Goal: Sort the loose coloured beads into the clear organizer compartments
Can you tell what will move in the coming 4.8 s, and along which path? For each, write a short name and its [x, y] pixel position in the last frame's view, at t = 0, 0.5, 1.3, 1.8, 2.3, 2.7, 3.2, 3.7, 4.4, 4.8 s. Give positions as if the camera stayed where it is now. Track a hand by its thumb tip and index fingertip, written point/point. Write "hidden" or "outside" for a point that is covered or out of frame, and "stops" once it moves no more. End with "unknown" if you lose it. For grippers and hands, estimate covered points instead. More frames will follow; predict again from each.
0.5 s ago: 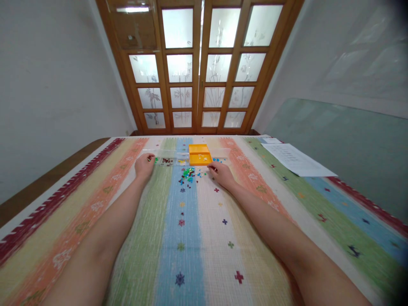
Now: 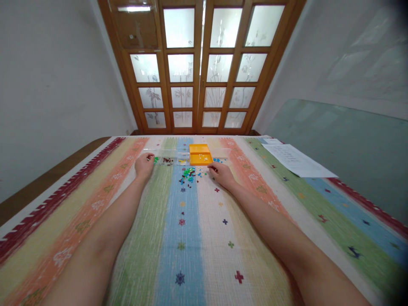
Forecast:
white bead: hidden hidden [202, 173] [206, 159] [205, 159] hidden hidden hidden hidden hidden
green bead: hidden hidden hidden hidden hidden hidden [183, 172] [177, 166] [156, 157] [154, 158]
left hand: [153, 157]/[154, 156] [158, 158]/[158, 158] [175, 167]/[176, 167] [178, 171]/[180, 172] [179, 172]/[182, 172] [183, 174]/[187, 172] [182, 173]/[184, 174] [176, 168]/[178, 167] [156, 158]/[156, 158] [153, 158]/[153, 157]
right hand: [211, 169]/[207, 168] [208, 172]/[205, 171] [204, 175]/[199, 175] [209, 167]/[205, 161] [206, 168]/[204, 161] [207, 168]/[204, 165] [207, 168]/[204, 168] [206, 170]/[204, 170] [201, 177]/[197, 177] [202, 177]/[199, 178]

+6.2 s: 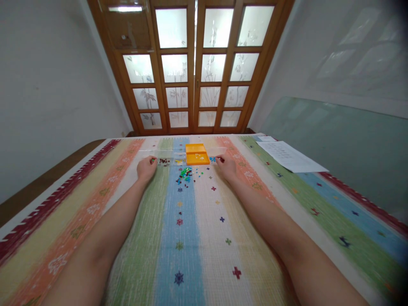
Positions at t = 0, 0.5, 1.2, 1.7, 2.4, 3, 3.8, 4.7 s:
green bead: hidden hidden hidden [179, 171] [167, 161] [157, 158] [147, 158] hidden
left hand: [156, 160]/[156, 160] [174, 169]/[177, 168] [180, 173]/[183, 171] [179, 173]/[180, 173] [167, 163]/[168, 163] [157, 160]/[157, 158] [148, 160]/[148, 158] [178, 173]/[181, 172]
right hand: [217, 158]/[215, 159] [219, 159]/[217, 157] [199, 169]/[200, 171] [200, 170]/[200, 170] [201, 170]/[200, 170] [201, 170]/[200, 170] [202, 171]/[200, 171] [192, 183]/[190, 182]

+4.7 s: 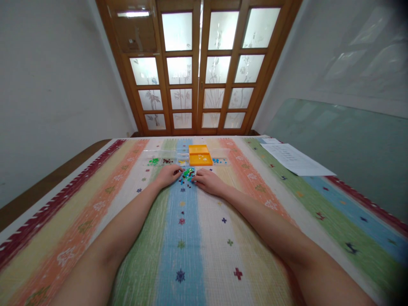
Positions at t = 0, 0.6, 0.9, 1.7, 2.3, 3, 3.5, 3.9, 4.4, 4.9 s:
blue bead: [193, 180] [202, 169] [217, 159] [225, 159] hidden hidden hidden hidden hidden hidden
green bead: hidden hidden [183, 174] [183, 173] [179, 168] [168, 160] [162, 160] hidden hidden hidden
left hand: [181, 173]/[184, 172] [182, 175]/[184, 175] [181, 177]/[185, 177] [180, 176]/[184, 176] [179, 171]/[181, 171] [167, 162]/[168, 161] [163, 161]/[163, 161] [169, 163]/[169, 163] [174, 167]/[175, 166] [174, 167]/[176, 166]
right hand: [195, 183]/[193, 183] [203, 171]/[202, 172] [218, 160]/[216, 161] [227, 159]/[226, 159] [224, 159]/[223, 161] [217, 163]/[215, 163] [216, 164]/[214, 164] [203, 171]/[202, 172] [187, 195]/[180, 186] [187, 192]/[179, 185]

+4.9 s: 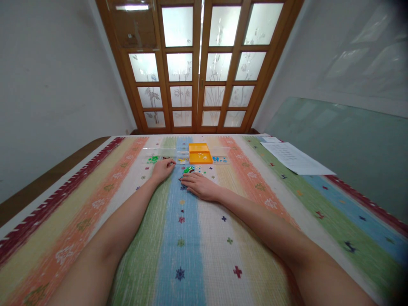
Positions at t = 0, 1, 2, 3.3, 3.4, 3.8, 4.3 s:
brown bead: hidden hidden [189, 182] [165, 157] [165, 157] [166, 158] hidden
left hand: [174, 165]/[175, 164] [175, 166]/[177, 166] [188, 185]/[189, 185] [165, 158]/[165, 157] [165, 158]/[165, 157] [166, 158]/[167, 158] [172, 162]/[173, 161]
right hand: [187, 190]/[179, 184] [231, 154]/[225, 152] [231, 154]/[226, 153] [218, 157]/[213, 160] [218, 158]/[213, 160] [190, 184]/[189, 186] [184, 193]/[184, 194]

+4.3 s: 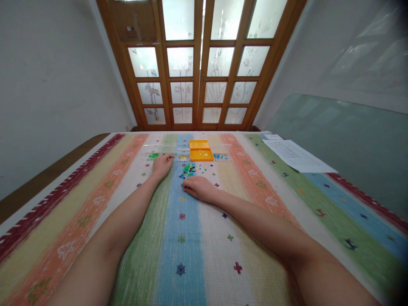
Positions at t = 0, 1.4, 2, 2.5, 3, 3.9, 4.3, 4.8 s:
brown bead: hidden [194, 173] [187, 163] [168, 155] hidden hidden hidden hidden
left hand: [172, 159]/[174, 158] [194, 176]/[195, 176] [188, 167]/[188, 167] [167, 155]/[167, 155] [179, 167]/[181, 167] [184, 172]/[185, 172] stops
right hand: [185, 190]/[185, 191] [201, 169]/[199, 171] [200, 170]/[198, 171] [200, 170]/[198, 172] [200, 170]/[198, 172] [199, 172]/[197, 173] [199, 173]/[196, 173] [192, 180]/[188, 177]

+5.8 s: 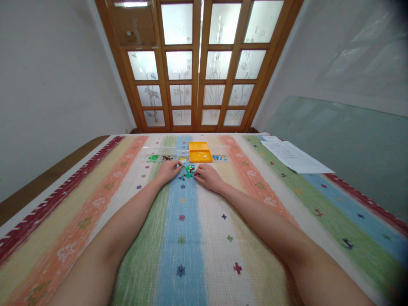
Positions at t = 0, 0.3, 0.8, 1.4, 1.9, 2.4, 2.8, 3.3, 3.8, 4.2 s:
blue bead: [194, 173] [212, 158] [226, 155] hidden hidden hidden hidden hidden hidden hidden
green bead: [181, 165] [179, 162] [176, 161] [148, 154] [149, 155] hidden hidden hidden hidden hidden
left hand: [181, 167]/[182, 167] [179, 166]/[180, 165] [175, 164]/[177, 163] [148, 154]/[148, 154] [149, 154]/[149, 155] [172, 160]/[172, 160] [185, 170]/[189, 167] [185, 172]/[189, 169] [185, 172]/[187, 171] [184, 171]/[186, 171]
right hand: [195, 176]/[194, 177] [213, 160]/[211, 161] [227, 155]/[226, 155] [217, 160]/[215, 160] [214, 163]/[211, 163] [207, 171]/[205, 171] [205, 173]/[203, 173] [202, 173]/[199, 173] [200, 174]/[198, 175] [199, 174]/[197, 170]

